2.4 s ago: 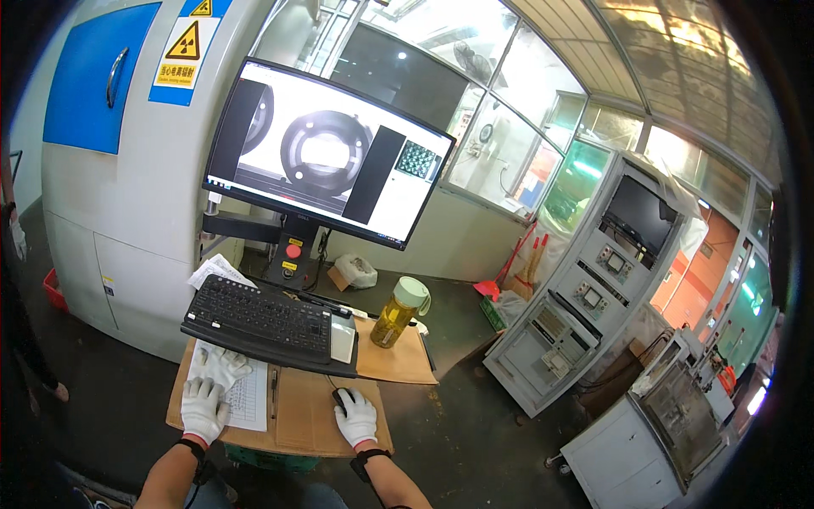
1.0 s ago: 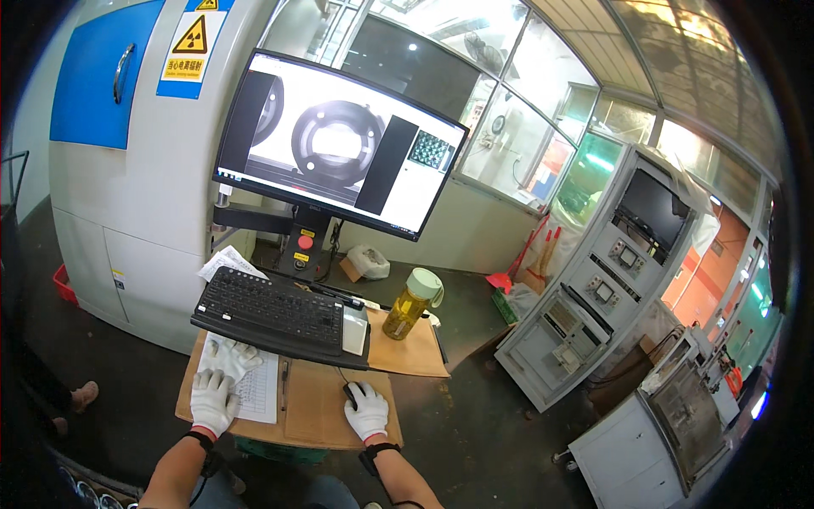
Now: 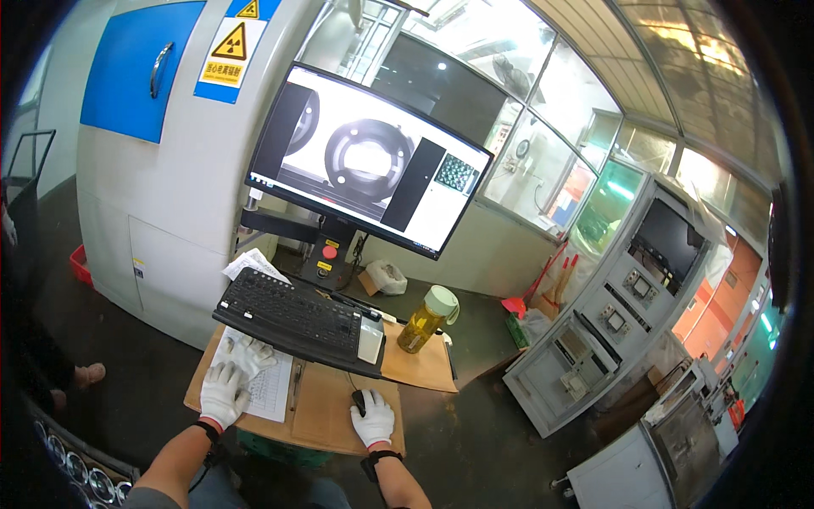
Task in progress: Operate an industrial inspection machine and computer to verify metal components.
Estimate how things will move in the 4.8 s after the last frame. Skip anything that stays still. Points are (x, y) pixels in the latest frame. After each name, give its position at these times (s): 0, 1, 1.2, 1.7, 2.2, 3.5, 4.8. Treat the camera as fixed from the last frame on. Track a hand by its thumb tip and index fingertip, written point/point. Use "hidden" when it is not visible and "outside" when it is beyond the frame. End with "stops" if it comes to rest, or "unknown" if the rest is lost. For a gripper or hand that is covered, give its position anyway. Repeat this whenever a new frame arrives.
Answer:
left hand: (244, 395)/(240, 376) (158, 453)/(148, 441) (157, 458)/(149, 452) (155, 458)/(148, 456) (161, 454)/(154, 454) (245, 375)/(255, 333) (166, 468)/(157, 471)
right hand: (353, 408)/(363, 391) (341, 427)/(353, 408) (323, 429)/(334, 411) (339, 425)/(351, 408) (264, 491)/(256, 482) (300, 480)/(292, 480) (309, 418)/(315, 396)

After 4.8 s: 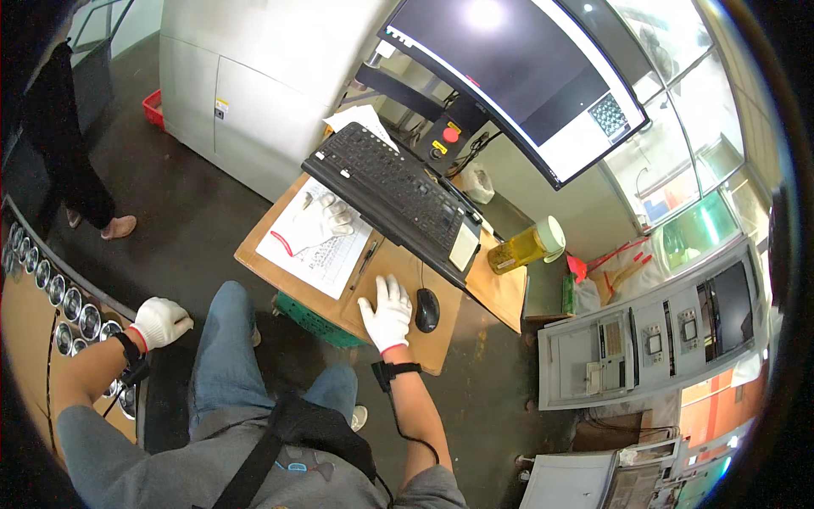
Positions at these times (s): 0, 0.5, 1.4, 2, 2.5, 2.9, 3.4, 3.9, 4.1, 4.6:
left hand: (189, 324)/(179, 325) (187, 324)/(177, 323) (190, 321)/(182, 320) (182, 318)/(176, 319) (180, 317)/(175, 318) (179, 317)/(174, 318) (179, 319)/(173, 320) (190, 326)/(182, 327) (189, 335)/(178, 337) (206, 354)/(200, 363)
right hand: (362, 301)/(377, 279) (360, 295)/(374, 278) (401, 273)/(399, 272) (341, 330)/(352, 306) (351, 331)/(367, 311) (397, 337)/(412, 330) (429, 343)/(430, 362) (327, 324)/(335, 289) (333, 330)/(335, 295) (350, 310)/(354, 298)

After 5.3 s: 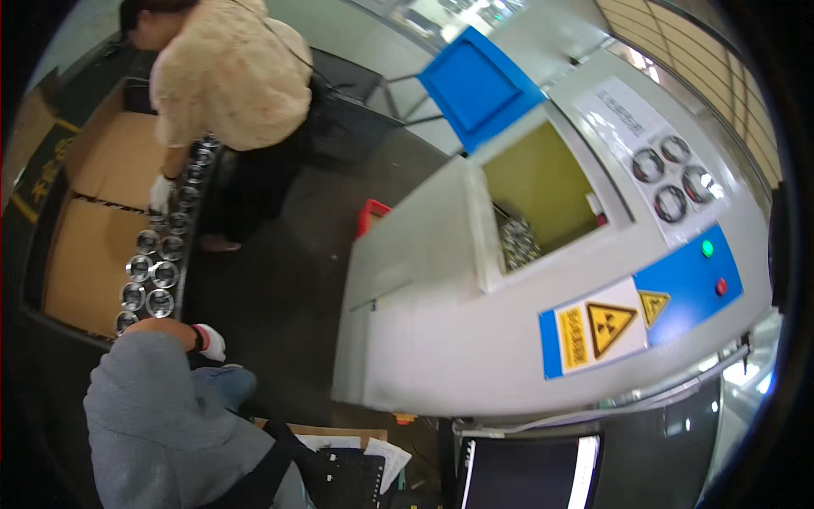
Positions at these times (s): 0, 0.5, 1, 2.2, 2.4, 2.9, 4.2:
pair of metal pistons: hidden hidden hidden (486, 264) (488, 263) (516, 204) (389, 194)
left hand: (223, 359)/(216, 354) (261, 307)/(251, 303) (327, 247)/(324, 251) (493, 260)/(495, 272) (492, 261)/(491, 270) (514, 200)/(521, 200) (386, 187)/(390, 190)
right hand: (317, 468)/(329, 463) (301, 445)/(314, 445) (340, 343)/(348, 343) (475, 262)/(491, 256) (474, 264)/(489, 259) (475, 271)/(490, 266) (501, 332)/(509, 335)

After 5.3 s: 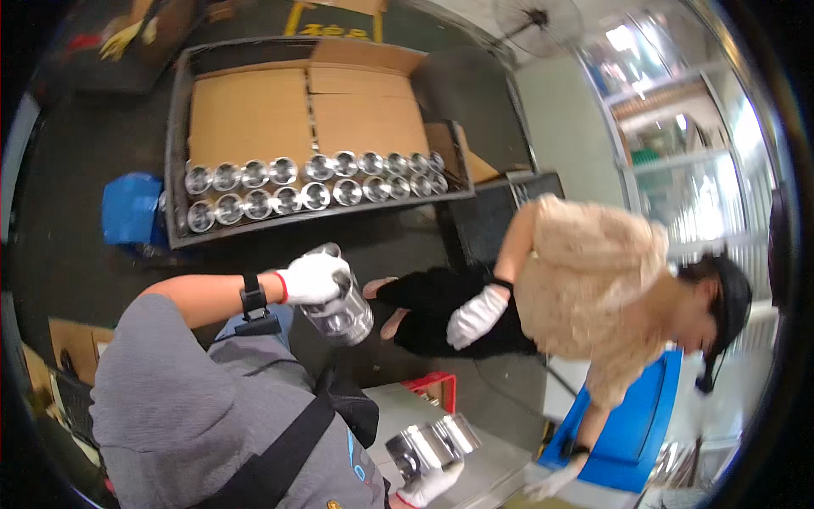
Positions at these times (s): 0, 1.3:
pair of metal pistons: (336, 298) (215, 175)
pair of metal pistons: (432, 447) (286, 161)
left hand: (335, 289)/(347, 288) (223, 175)/(216, 172)
right hand: (434, 452)/(451, 447) (276, 164)/(293, 168)

